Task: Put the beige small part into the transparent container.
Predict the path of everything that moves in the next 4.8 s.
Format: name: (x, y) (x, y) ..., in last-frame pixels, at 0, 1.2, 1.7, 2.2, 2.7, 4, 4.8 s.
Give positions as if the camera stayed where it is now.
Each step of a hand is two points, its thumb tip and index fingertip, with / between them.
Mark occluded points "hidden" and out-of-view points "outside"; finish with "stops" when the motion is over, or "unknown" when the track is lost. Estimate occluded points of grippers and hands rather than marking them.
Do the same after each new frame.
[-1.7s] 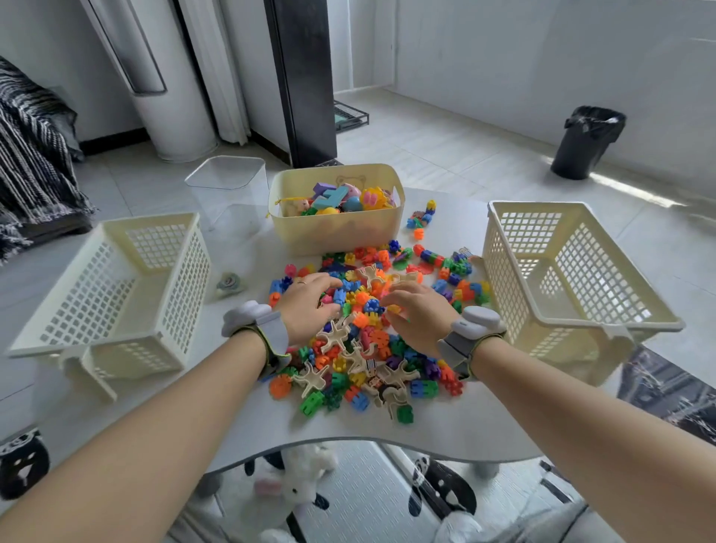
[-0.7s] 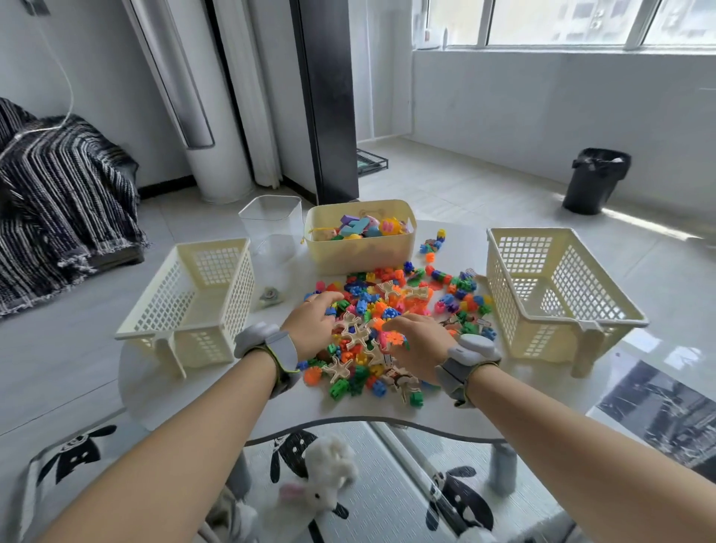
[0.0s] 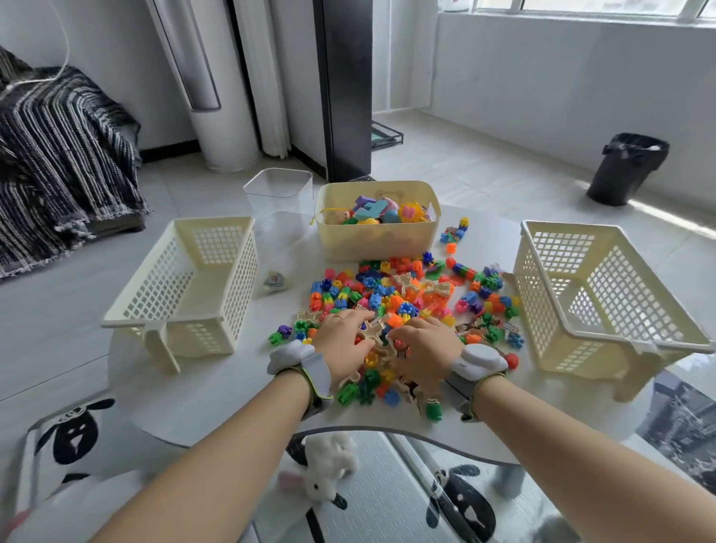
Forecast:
bunch of beige wooden figures: (378, 334) (374, 307) (386, 304) (388, 306) (399, 301) (337, 233) (287, 170)
left hand: (370, 334)/(373, 307) (369, 316)/(368, 284) (375, 302)/(375, 280) (348, 297)/(366, 268) (374, 316)/(365, 299) (325, 239)/(328, 230) (284, 178)/(283, 174)
right hand: (390, 349)/(383, 327) (381, 308)/(384, 305) (385, 300)/(382, 298) (382, 301)/(384, 290) (396, 299)/(389, 288) (337, 236)/(329, 233) (288, 177)/(292, 174)

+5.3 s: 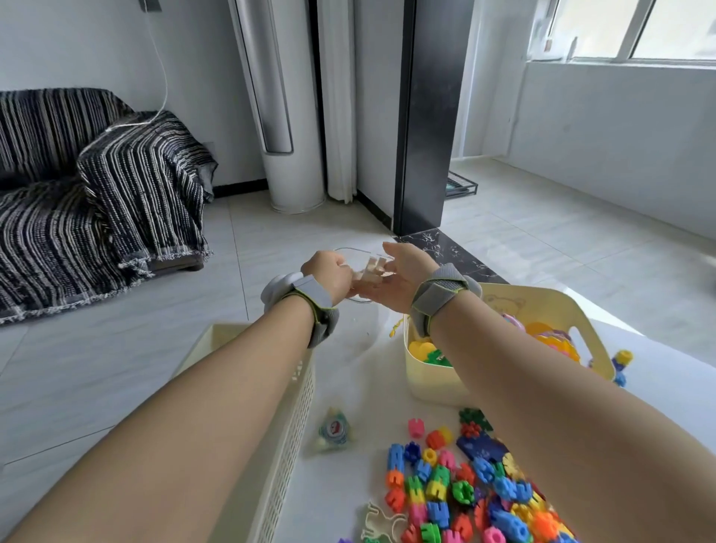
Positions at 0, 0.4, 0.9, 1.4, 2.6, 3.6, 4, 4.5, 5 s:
bunch of beige wooden figures: (370, 272) (351, 382) stops
small grey-green spinning top: (335, 429) (335, 429) (335, 429) (335, 429) hidden (453, 364) hidden hidden hidden
left hand: (348, 272)/(354, 277) (339, 293)/(351, 280) (364, 340)/(359, 344) (357, 366)/(375, 354) (353, 450)/(359, 412) (432, 368)/(451, 338) (447, 495)/(450, 459) outside outside

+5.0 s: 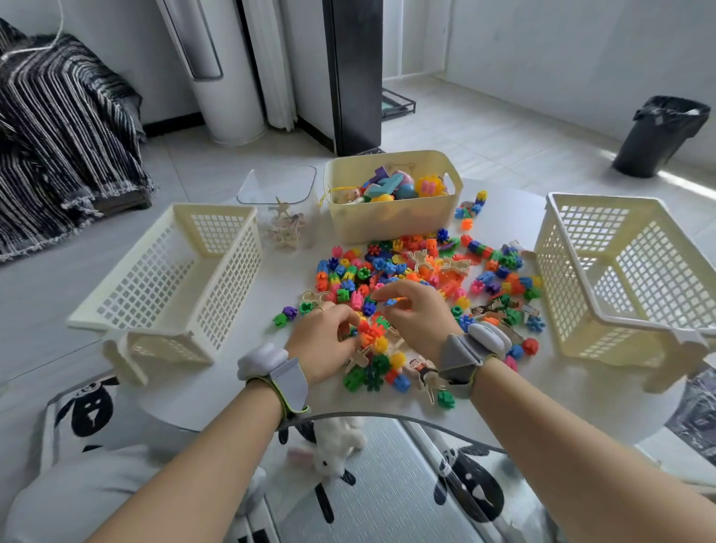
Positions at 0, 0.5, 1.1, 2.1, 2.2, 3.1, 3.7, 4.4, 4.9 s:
bunch of beige wooden figures: (423, 375) (392, 342) (392, 310) (435, 333) (436, 332) (326, 208) (284, 184) (286, 207) (287, 223)
left hand: (361, 332)/(359, 318) (370, 348)/(364, 321) (414, 310)/(388, 293) (435, 370)/(448, 341) (429, 368)/(441, 340) (318, 224)/(318, 200) (274, 185)/(273, 174) (317, 215)/(327, 205) (354, 287)/(356, 276)
right hand: (388, 304)/(369, 294) (391, 347)/(374, 325) (397, 321)/(385, 295) (436, 304)/(431, 290) (438, 302)/(431, 291) (346, 185)/(342, 181) (300, 174)/(297, 165) (336, 216)/(323, 215) (377, 292)/(362, 286)

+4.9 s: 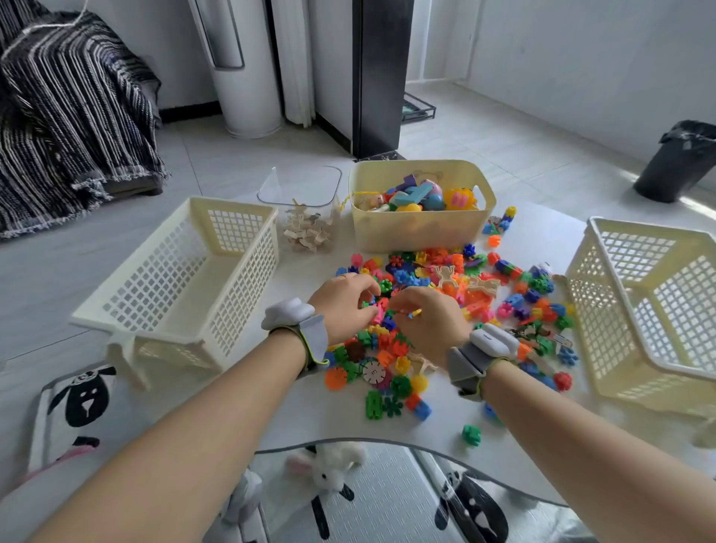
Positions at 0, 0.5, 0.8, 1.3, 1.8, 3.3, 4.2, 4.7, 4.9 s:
left hand: (376, 303)/(379, 290) (389, 332)/(393, 321) (381, 334)/(385, 324) (338, 305)/(346, 288) (333, 302)/(331, 287) (444, 269)/(447, 282) (443, 277)/(445, 258) (452, 281)/(457, 258) (449, 282)/(452, 262)
right hand: (402, 310)/(385, 301) (417, 353)/(420, 313) (415, 351)/(426, 313) (430, 345)/(422, 325) (420, 335)/(408, 305) (458, 300)/(453, 282) (503, 274)/(495, 262) (483, 289)/(486, 275) (488, 279)/(489, 264)

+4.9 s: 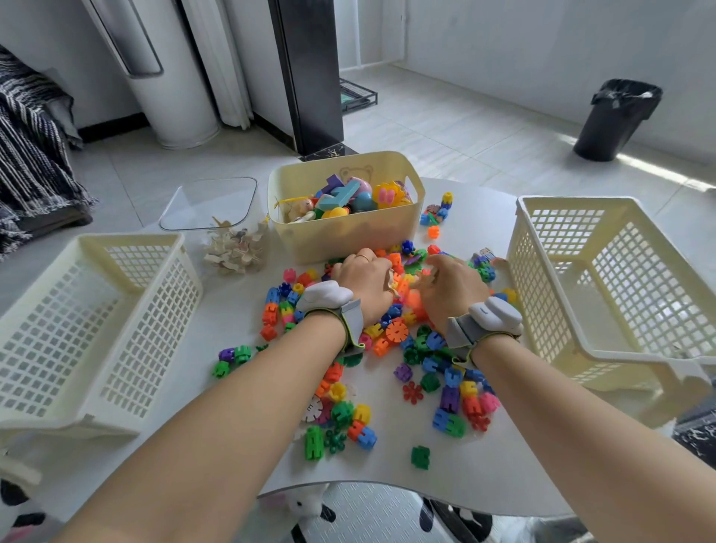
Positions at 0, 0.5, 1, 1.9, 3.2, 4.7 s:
bunch of beige wooden figures: (401, 279) (319, 218) (216, 185) hidden (234, 237) (234, 237)
beige wooden figure: hidden hidden hidden hidden (459, 330) (332, 271)
left hand: (386, 285)/(388, 262) (299, 227)/(301, 199) (187, 196)/(188, 175) (233, 205)/(247, 194) (436, 351)/(447, 313) (313, 275)/(322, 265)
right hand: (426, 275)/(426, 259) (328, 219)/(330, 203) (210, 178)/(218, 164) (252, 204)/(249, 184) (452, 354)/(452, 305) (332, 274)/(329, 264)

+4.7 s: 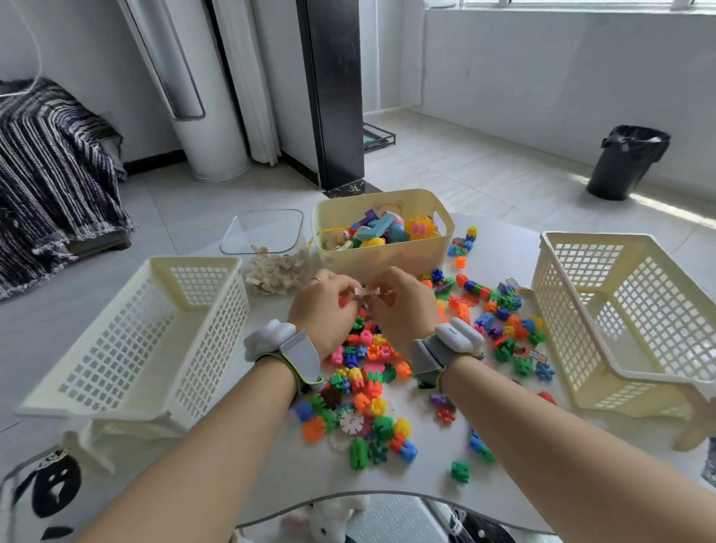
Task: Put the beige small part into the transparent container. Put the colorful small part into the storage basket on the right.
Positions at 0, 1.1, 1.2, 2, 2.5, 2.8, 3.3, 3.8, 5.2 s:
beige wooden figure: (367, 293) hidden hidden (266, 264) stops
pile of colorful plastic blocks: (397, 358) (397, 358) (397, 358) (397, 358) (397, 358) (408, 347) (405, 325) (405, 323) (403, 332)
left hand: (354, 295)/(361, 287) (288, 292)/(293, 268) (298, 312)/(302, 286) (389, 403)/(380, 374) (426, 440)/(380, 376) (431, 431)/(395, 368) (398, 353)/(394, 322) (411, 351)/(399, 311) (373, 336)/(383, 333)
right hand: (371, 295)/(368, 286) (310, 290)/(297, 284) (321, 309)/(306, 304) (395, 403)/(392, 388) (433, 464)/(460, 379) (427, 446)/(459, 368) (416, 364)/(432, 332) (404, 372)/(409, 330) (428, 343)/(428, 332)

